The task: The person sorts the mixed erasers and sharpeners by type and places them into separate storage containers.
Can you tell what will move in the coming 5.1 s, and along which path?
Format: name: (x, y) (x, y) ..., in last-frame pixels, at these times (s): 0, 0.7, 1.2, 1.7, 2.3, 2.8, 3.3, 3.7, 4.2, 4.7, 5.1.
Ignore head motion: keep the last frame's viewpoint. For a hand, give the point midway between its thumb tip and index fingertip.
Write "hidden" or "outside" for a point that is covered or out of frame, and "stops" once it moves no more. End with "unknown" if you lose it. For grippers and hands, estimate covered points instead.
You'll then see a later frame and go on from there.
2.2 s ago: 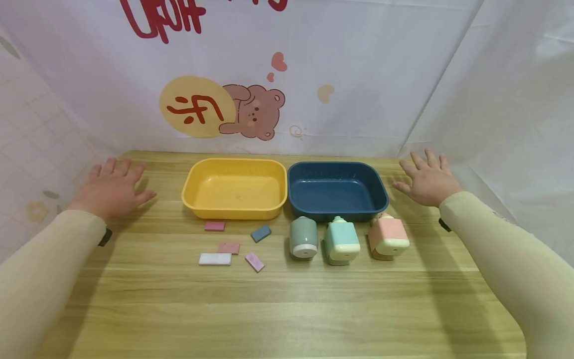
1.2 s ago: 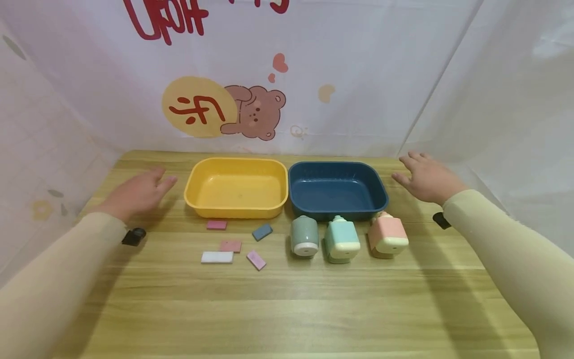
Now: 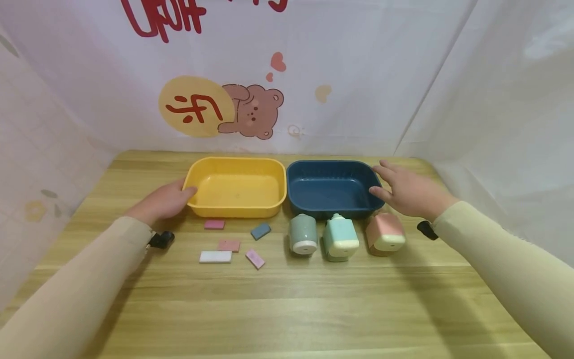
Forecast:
pink and cream pencil sharpener: (386, 232) (379, 233) (378, 232) (385, 229) (366, 198) (336, 179) (295, 169) (274, 173) (268, 175) (268, 179) (269, 183)
left hand: (194, 182) (193, 187) (193, 191) stops
right hand: (375, 181) (375, 230) (379, 236) (390, 236) (381, 196) (342, 179) (294, 170) (264, 161) (255, 164) (255, 168) (254, 175)

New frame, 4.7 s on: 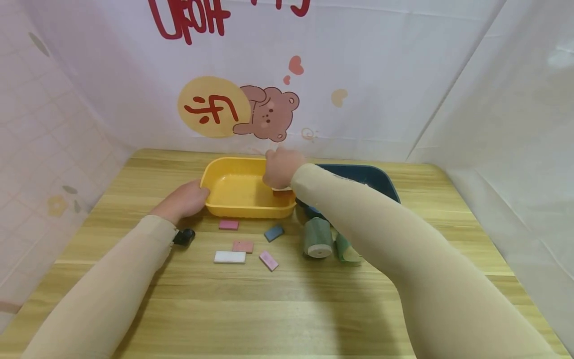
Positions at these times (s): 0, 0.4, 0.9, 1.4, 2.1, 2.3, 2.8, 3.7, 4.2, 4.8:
right hand: (270, 169) (268, 176) (267, 179) (270, 183) (272, 186) (272, 187) (271, 186) (270, 182) stops

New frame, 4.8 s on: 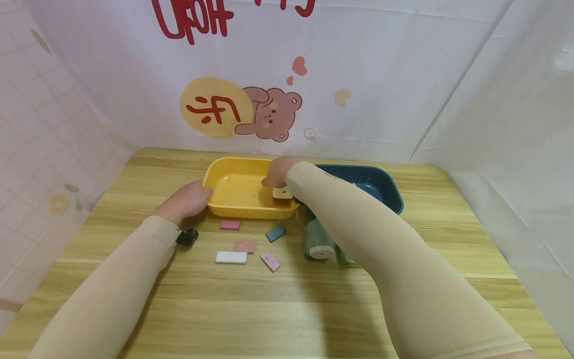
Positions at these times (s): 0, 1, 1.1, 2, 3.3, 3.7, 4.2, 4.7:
turquoise and cream pencil sharpener: (346, 255) (346, 255) (346, 255) (346, 255) (346, 255) (362, 248) stops
right hand: (269, 183) (285, 163) (291, 164) (329, 189) (352, 241) (349, 244) stops

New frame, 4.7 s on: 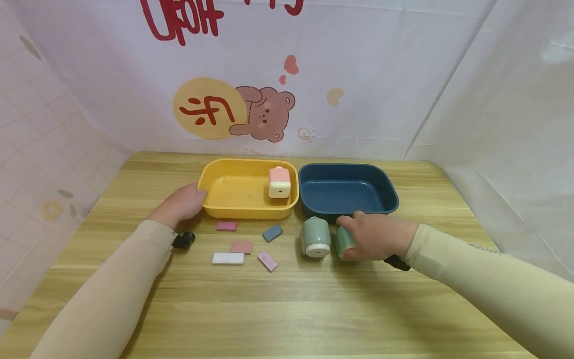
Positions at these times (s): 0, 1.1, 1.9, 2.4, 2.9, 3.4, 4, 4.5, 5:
turquoise and cream pencil sharpener: (351, 240) (352, 240) (356, 235) (354, 229) (340, 210) (308, 199) (271, 185) (264, 176) (257, 174)
right hand: (341, 243) (344, 243) (348, 235) (349, 227) (336, 210) (302, 196) (260, 180) (252, 172) (245, 171)

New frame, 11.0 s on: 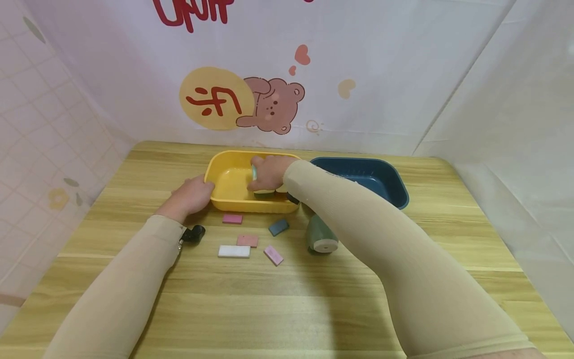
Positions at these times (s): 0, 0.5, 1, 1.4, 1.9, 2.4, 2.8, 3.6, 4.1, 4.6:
right hand: (249, 175) (249, 175) (249, 175) (250, 175) (250, 175) (250, 174) (255, 174) (272, 180) (280, 197) (290, 204)

